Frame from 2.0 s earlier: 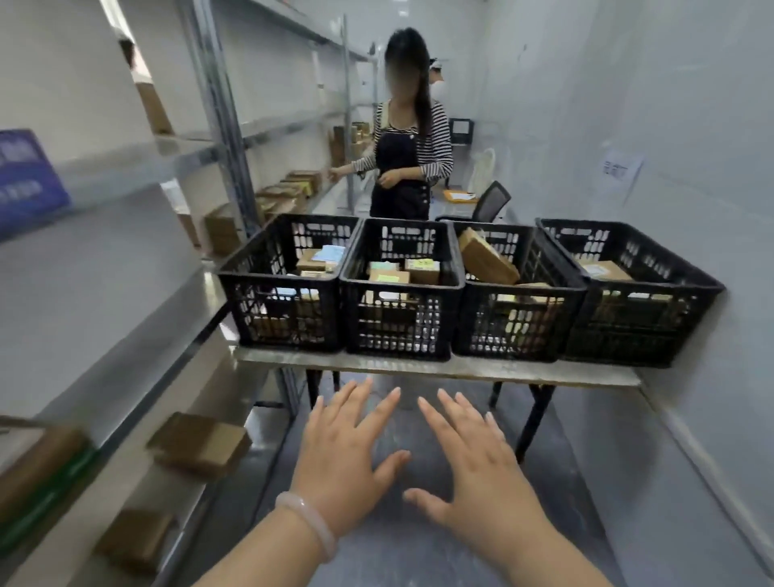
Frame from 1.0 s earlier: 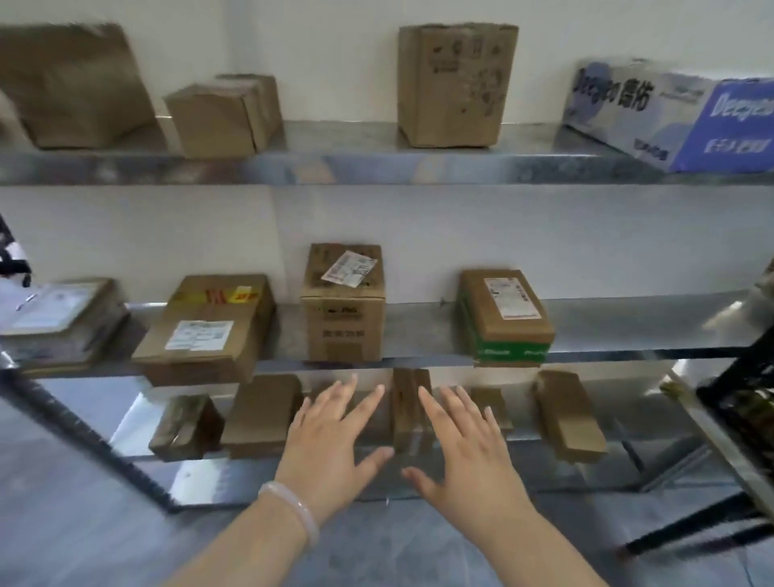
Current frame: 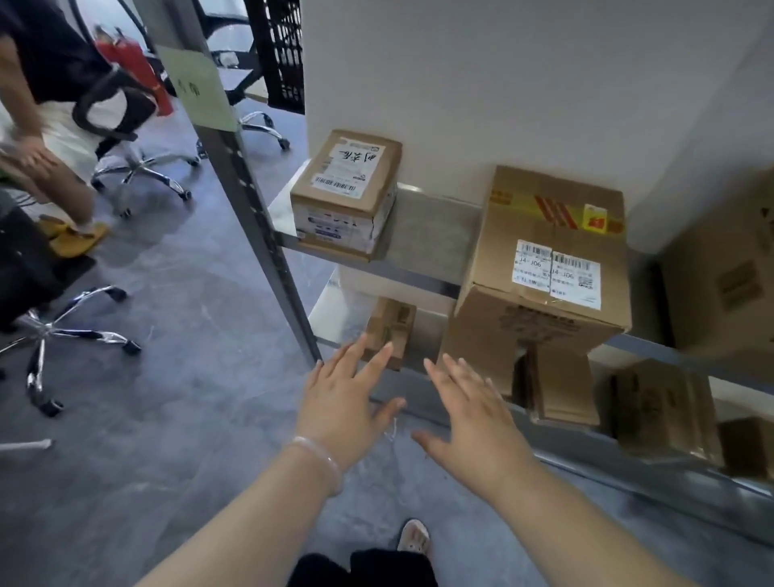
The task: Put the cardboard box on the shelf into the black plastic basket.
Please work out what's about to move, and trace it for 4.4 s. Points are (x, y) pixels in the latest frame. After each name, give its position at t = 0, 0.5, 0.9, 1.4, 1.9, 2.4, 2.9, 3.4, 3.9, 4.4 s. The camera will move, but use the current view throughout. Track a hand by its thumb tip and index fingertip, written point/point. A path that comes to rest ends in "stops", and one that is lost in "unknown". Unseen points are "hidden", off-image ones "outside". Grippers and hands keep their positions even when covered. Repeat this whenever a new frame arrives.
small cardboard box with red print and blue note: (389, 329) (389, 329) (389, 329) (387, 328) (385, 332) (383, 344) (384, 349) (394, 351) (412, 370) (570, 541)
left hand: (401, 392)/(388, 336) (368, 372)/(370, 335) (364, 354)/(369, 325) (370, 344)/(375, 332) (387, 351)/(369, 326) (369, 357)/(366, 330) (371, 354)/(365, 329) (376, 352)/(371, 340) (397, 378)/(393, 333) (533, 539)/(555, 458)
right hand: (411, 422)/(429, 351) (374, 379)/(397, 337) (375, 368)/(402, 339) (383, 349)/(407, 336) (377, 361)/(386, 338) (396, 357)/(423, 346) (386, 366)/(400, 344) (396, 371)/(417, 344) (415, 394)/(443, 359) outside

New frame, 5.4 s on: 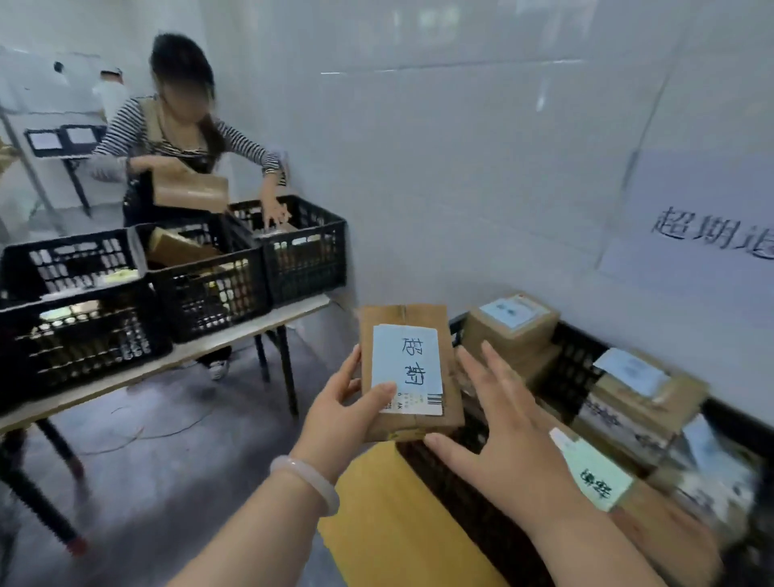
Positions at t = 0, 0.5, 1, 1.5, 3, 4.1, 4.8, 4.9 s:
small cardboard box with red print and blue note: (409, 370) (552, 380) (675, 484) (687, 484) hidden hidden hidden hidden
left hand: (390, 388)/(365, 347) (531, 375)/(527, 347) (663, 469)/(644, 437) (663, 484)/(638, 429) outside unknown
right hand: (428, 440)/(466, 344) (524, 415)/(602, 356) (654, 509)/outside (647, 498)/(752, 437) outside unknown

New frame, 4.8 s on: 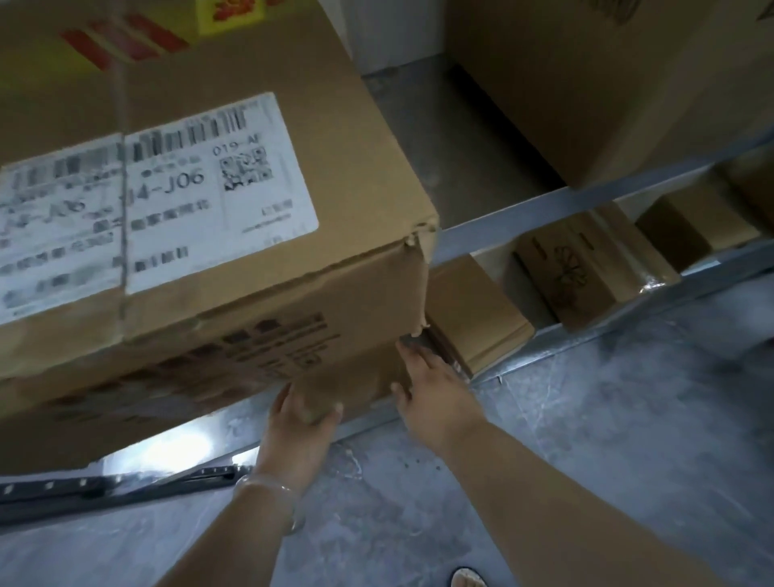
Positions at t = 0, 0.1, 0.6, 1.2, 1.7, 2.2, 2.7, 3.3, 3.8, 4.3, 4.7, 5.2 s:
wide plain cardboard box with white shipping label: (347, 381) (351, 376) (344, 411) (350, 437) (383, 447) (341, 473) (347, 435) (351, 407) (346, 369) stops
left hand: (337, 404)/(313, 376) (335, 397)/(315, 371) (350, 458)/(294, 424) (363, 510)/(287, 465) (355, 478)/(334, 434) (349, 522)/(286, 457) (275, 463)/(271, 436) (322, 429)/(326, 427) (370, 435)/(324, 373) (466, 396)/(410, 355) (496, 363)/(445, 337) (503, 341)/(441, 341)
right hand: (393, 379)/(402, 334) (397, 366)/(407, 331) (405, 415)/(403, 392) (409, 457)/(426, 418) (398, 521)/(418, 450) (374, 548)/(356, 483) (403, 456)/(423, 389) (377, 404)/(395, 363) (405, 428)/(426, 354) (524, 388)/(521, 324) (520, 329)/(517, 291) (518, 354)/(503, 315)

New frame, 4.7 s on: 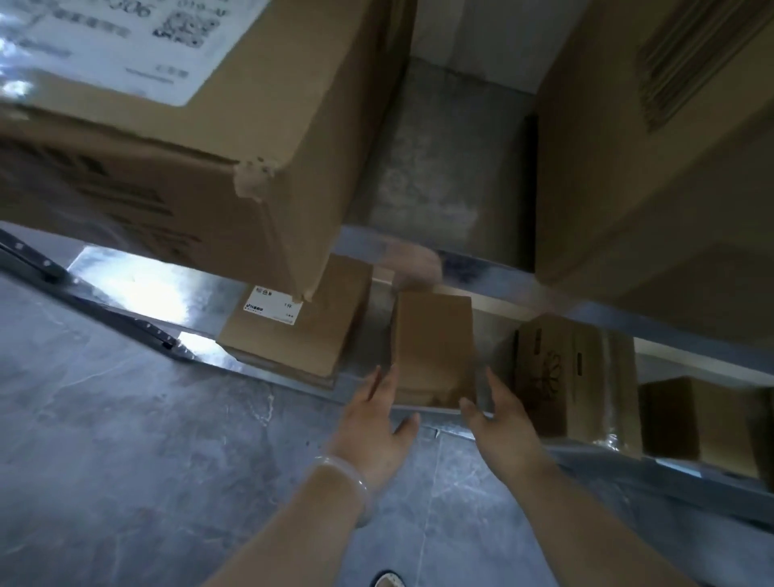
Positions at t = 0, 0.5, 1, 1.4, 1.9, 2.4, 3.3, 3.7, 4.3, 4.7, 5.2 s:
cardboard box with red-and-white tape and blue note: (433, 347) (424, 353) (450, 382) (459, 394) (465, 407) (590, 491) hidden hidden hidden hidden hidden
left hand: (416, 407)/(392, 355) (435, 393)/(389, 357) (439, 429)/(407, 377) (434, 430)/(403, 376) (435, 430)/(416, 395) (500, 523)/(489, 442) unknown
right hand: (461, 396)/(486, 362) (438, 413)/(449, 370) (471, 428)/(507, 388) (455, 454)/(486, 400) (477, 455)/(497, 406) (554, 543)/(595, 481) unknown

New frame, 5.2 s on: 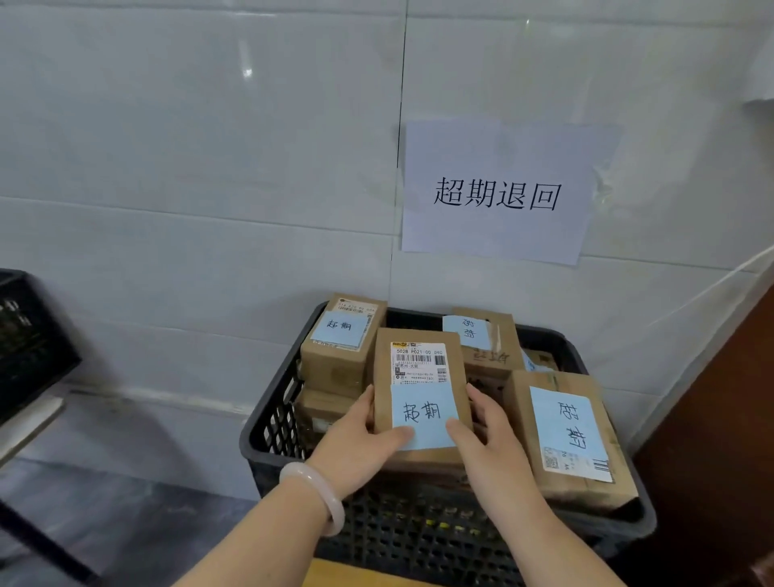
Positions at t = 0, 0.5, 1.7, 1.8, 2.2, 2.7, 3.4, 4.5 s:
left hand: (409, 428)/(385, 381) (407, 424)/(369, 371) unknown
right hand: (446, 417)/(462, 380) (434, 419)/(464, 362) unknown

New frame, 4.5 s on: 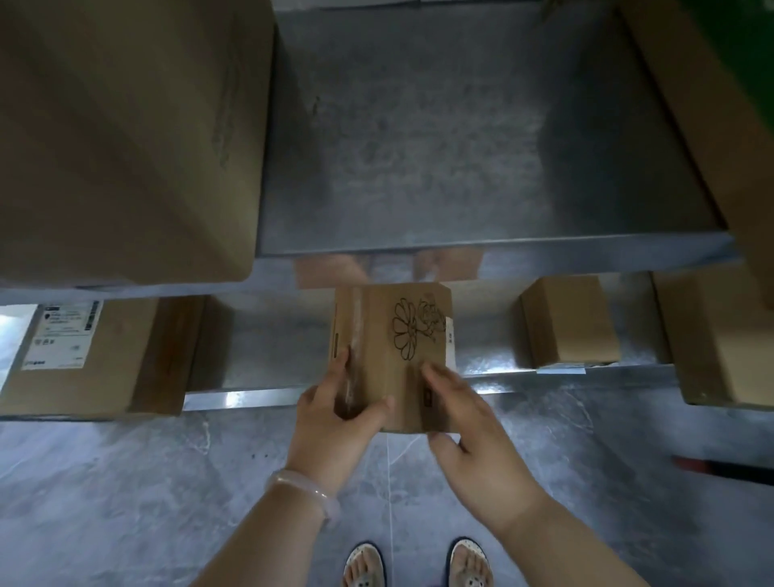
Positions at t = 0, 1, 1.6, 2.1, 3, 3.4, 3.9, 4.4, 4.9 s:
cardboard box with flower drawing: (393, 356) (407, 349) (365, 332) (375, 331) (375, 331) (375, 331) (375, 331) (375, 331) hidden
tiny cardboard box with barcode and blue note: (568, 321) (568, 321) (568, 321) (568, 321) (524, 334) (519, 336) (550, 352) outside hidden
left hand: (393, 399)/(352, 344) (409, 399)/(367, 350) (371, 361)/(347, 310) (533, 370)/(514, 316) (556, 367)/(511, 336) (507, 364)/(517, 349) (562, 372)/(533, 334) outside unknown
right hand: (430, 422)/(419, 365) (413, 408)/(445, 356) (467, 359)/(480, 313) (592, 350)/(611, 319) (557, 398)/(558, 345) (556, 381)/(556, 335) (615, 407)/(591, 354) outside unknown

